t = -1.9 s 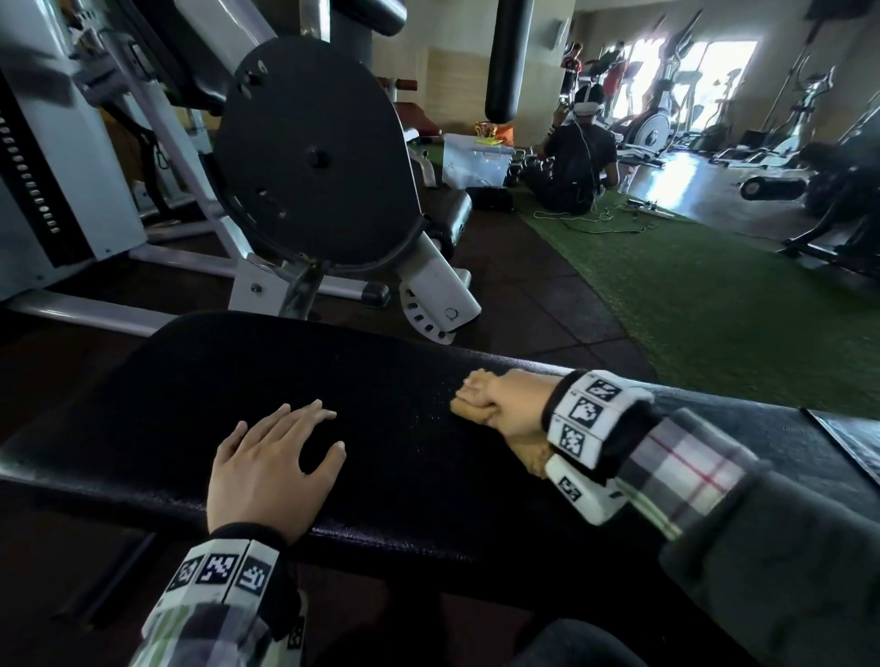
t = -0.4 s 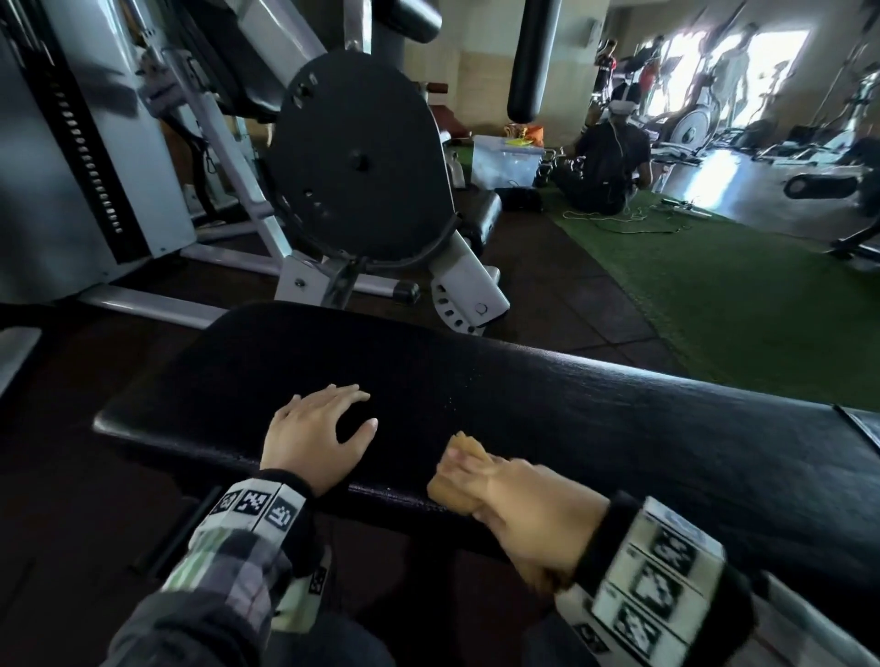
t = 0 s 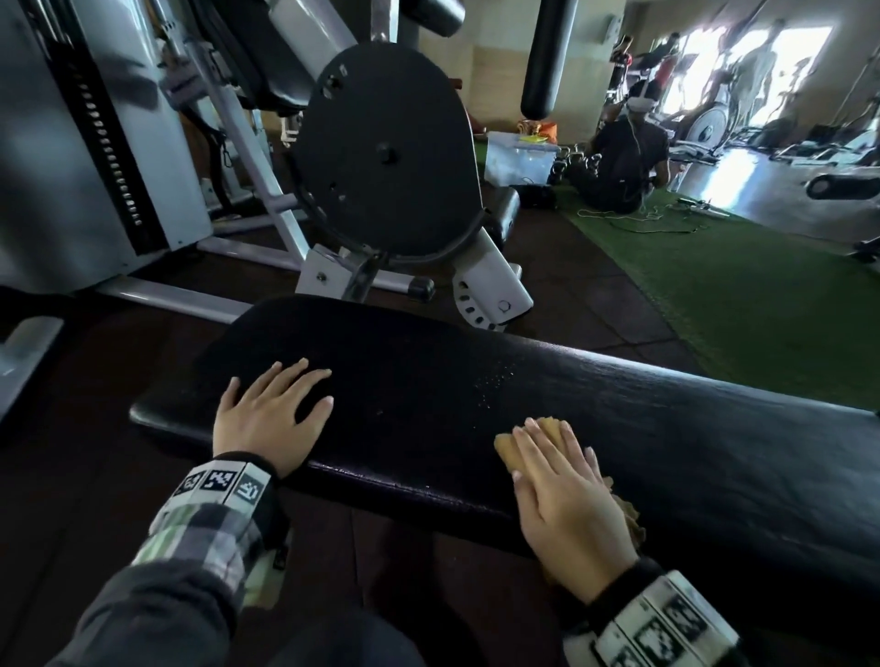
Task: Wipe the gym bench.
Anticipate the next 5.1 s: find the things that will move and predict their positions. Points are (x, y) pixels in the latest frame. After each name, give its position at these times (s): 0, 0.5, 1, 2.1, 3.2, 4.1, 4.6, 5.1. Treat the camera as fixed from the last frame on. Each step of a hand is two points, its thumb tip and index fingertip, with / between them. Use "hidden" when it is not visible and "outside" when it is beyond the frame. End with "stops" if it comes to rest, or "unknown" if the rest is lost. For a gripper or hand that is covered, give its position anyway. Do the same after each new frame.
yellow-brown cleaning cloth: (550, 468) (461, 474) (433, 457) (467, 462) (511, 437) (466, 387) (523, 401) (532, 368)
right hand: (524, 473)/(512, 423) (440, 496)/(419, 453) (405, 461)/(394, 422) (465, 469)/(421, 423) (502, 436)/(501, 431) (451, 381)/(434, 363) (502, 390)/(485, 353) (518, 357)/(511, 342)

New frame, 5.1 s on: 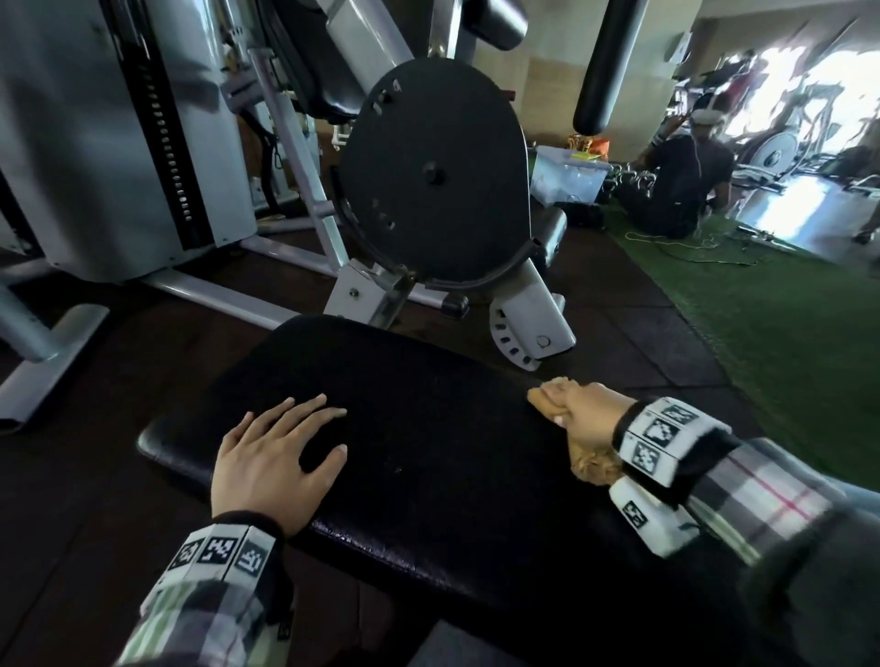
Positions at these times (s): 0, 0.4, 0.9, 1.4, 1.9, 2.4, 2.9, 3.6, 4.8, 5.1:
yellow-brown cleaning cloth: (573, 429) (526, 421) (570, 435) (463, 408) (481, 387) (506, 403) (499, 431) (471, 449) (409, 517) (363, 467)
left hand: (343, 445)/(346, 410) (344, 444)/(345, 408) (280, 412)/(270, 376) stops
right hand: (559, 416)/(551, 395) (512, 407)/(506, 386) (552, 420)/(546, 398) (447, 405)/(417, 376) (462, 378)/(441, 352) (491, 391)/(474, 363) (482, 424)/(450, 389) (452, 442)/(418, 405) (413, 520)/(346, 503) (366, 495)/(323, 452)

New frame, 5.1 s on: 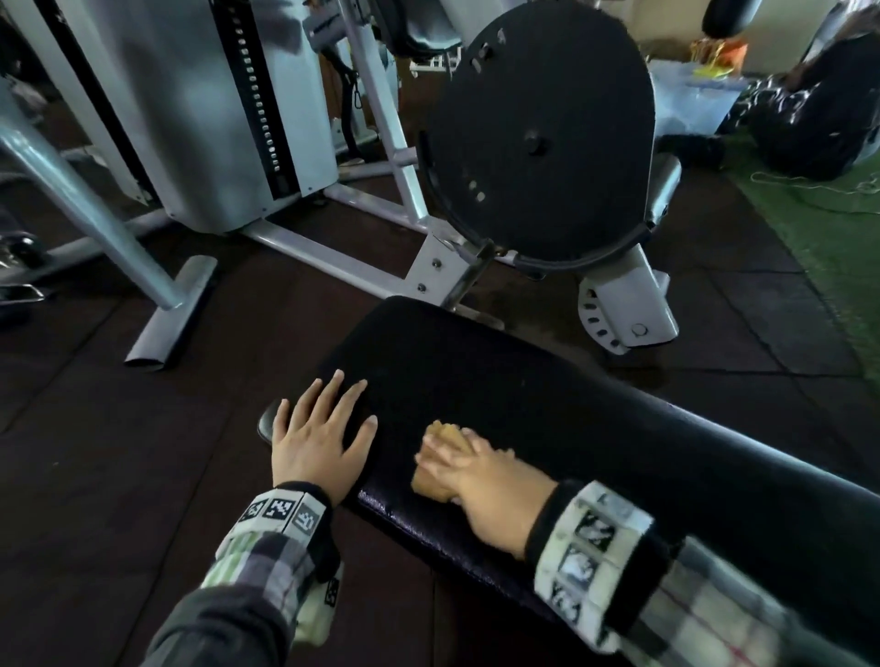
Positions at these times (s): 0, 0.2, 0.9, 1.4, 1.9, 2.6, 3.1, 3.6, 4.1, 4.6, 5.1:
yellow-brown cleaning cloth: (451, 470) (465, 504) (492, 461) (466, 351) (484, 380) (469, 355) (496, 367) (417, 398) (435, 375) (447, 377) (431, 431)
left hand: (374, 413)/(363, 374) (371, 414)/(363, 375) (357, 414)/(349, 370) (358, 383)/(347, 373) (358, 390)/(347, 368) (359, 396)/(346, 373) (348, 394)/(327, 368) (340, 390)/(317, 367) (339, 395)/(320, 370) (338, 391)/(322, 375) (323, 399)/(321, 368)
right hand: (454, 498)/(414, 451) (448, 559)/(405, 516) (500, 514)/(467, 447) (450, 370)/(441, 351) (466, 408)/(457, 371) (465, 378)/(445, 329) (483, 391)/(480, 351) (398, 432)/(382, 391) (427, 400)/(403, 360) (447, 406)/(417, 352) (424, 467)/(397, 420)

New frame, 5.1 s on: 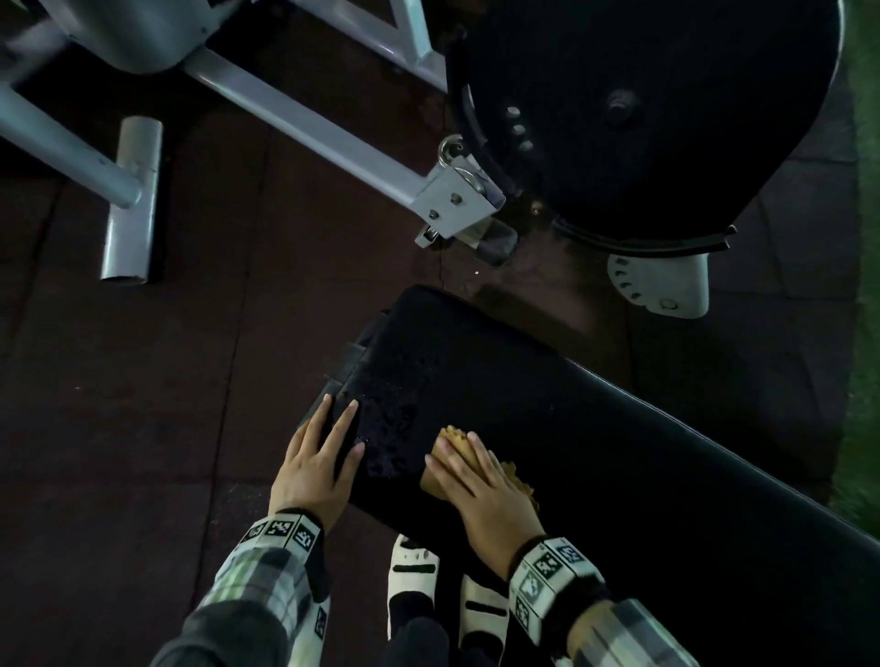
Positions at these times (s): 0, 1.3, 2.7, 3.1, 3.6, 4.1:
yellow-brown cleaning cloth: (465, 470) (449, 482) (435, 332) (464, 317) (384, 352) (418, 337)
left hand: (361, 446)/(352, 400) (347, 443)/(335, 398) (353, 433)/(340, 401) (352, 433)/(338, 402) (346, 446)/(318, 408) (345, 446)/(315, 411)
right hand: (460, 510)/(432, 456) (447, 518)/(410, 476) (417, 354)/(407, 322) (447, 329)/(439, 302) (370, 373)/(344, 335) (412, 362)/(390, 315)

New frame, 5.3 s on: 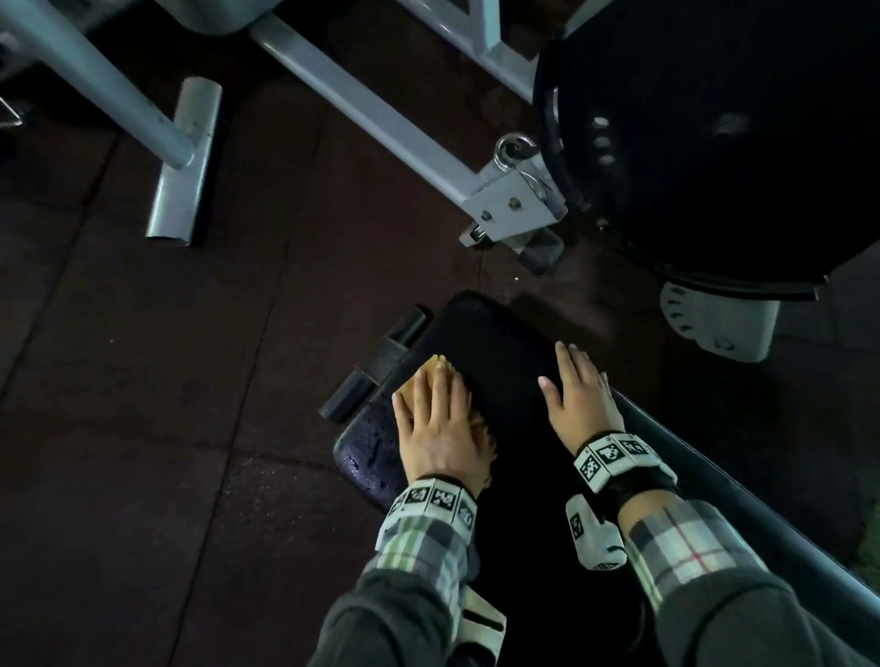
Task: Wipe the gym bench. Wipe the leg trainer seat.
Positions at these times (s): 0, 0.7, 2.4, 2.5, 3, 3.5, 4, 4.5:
yellow-brown cleaning cloth: (437, 410) (376, 458) hidden hidden hidden hidden hidden hidden
left hand: (481, 433)/(456, 391) (416, 474)/(393, 427) unknown

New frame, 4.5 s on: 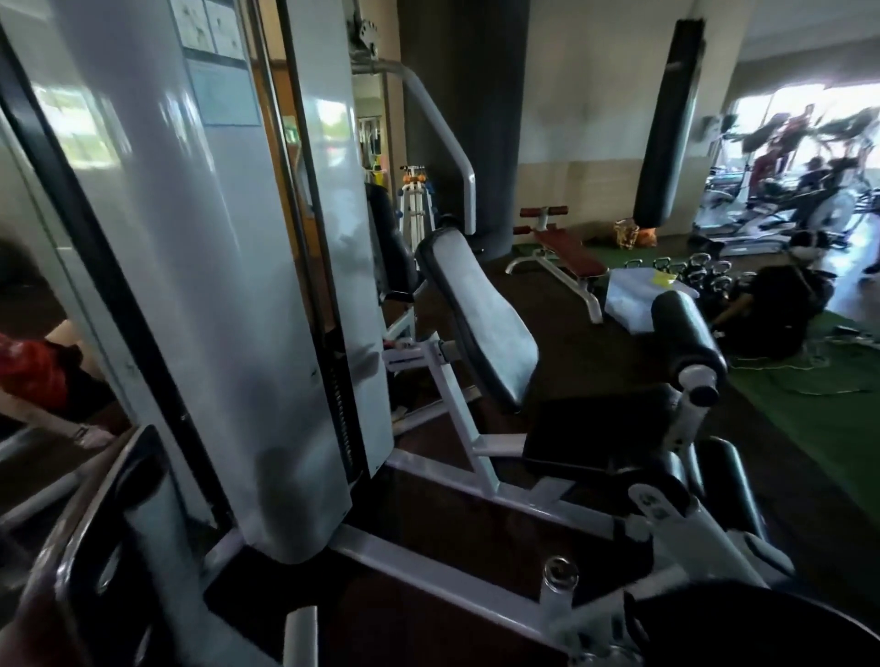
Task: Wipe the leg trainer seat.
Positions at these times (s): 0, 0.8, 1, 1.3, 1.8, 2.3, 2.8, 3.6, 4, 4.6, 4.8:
yellow-brown cleaning cloth: hidden hidden hidden hidden hidden hidden hidden (668, 429) (691, 457) (700, 469) (700, 467)

